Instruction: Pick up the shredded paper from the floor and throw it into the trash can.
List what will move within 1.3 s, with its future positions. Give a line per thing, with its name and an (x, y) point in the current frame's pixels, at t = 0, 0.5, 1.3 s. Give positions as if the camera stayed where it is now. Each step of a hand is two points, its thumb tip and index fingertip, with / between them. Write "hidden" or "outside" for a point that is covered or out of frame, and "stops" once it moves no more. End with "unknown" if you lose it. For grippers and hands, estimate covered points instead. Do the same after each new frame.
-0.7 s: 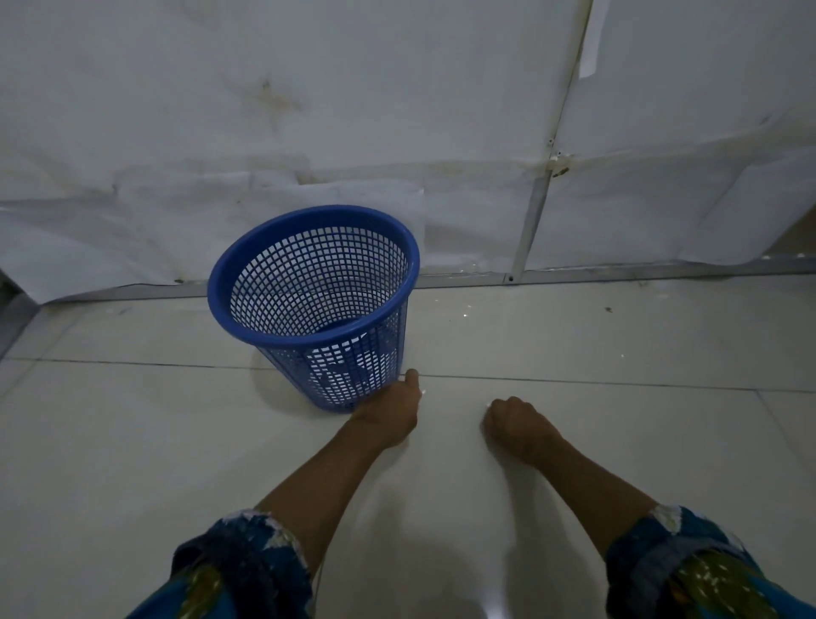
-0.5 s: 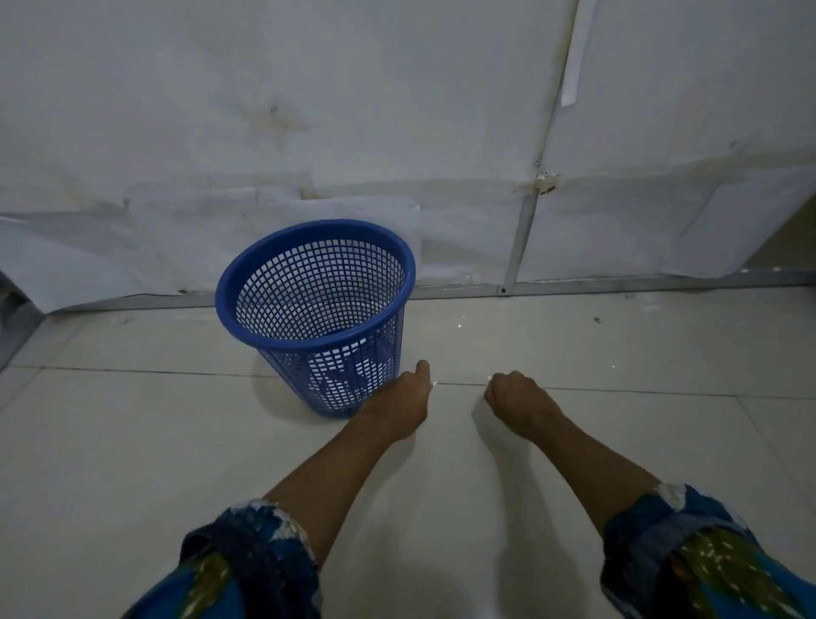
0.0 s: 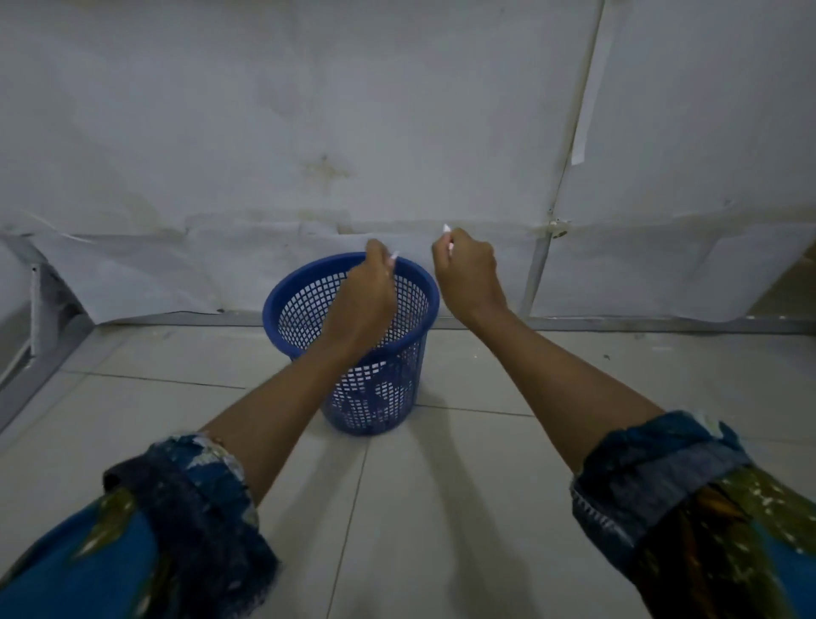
bunch of white shredded paper: (447, 234) (383, 265) hidden
left hand: (391, 256)/(390, 260) (356, 300)/(340, 294) (399, 195)/(383, 156)
right hand: (447, 235)/(438, 260) (366, 251)/(379, 268) (450, 187)/(478, 151)

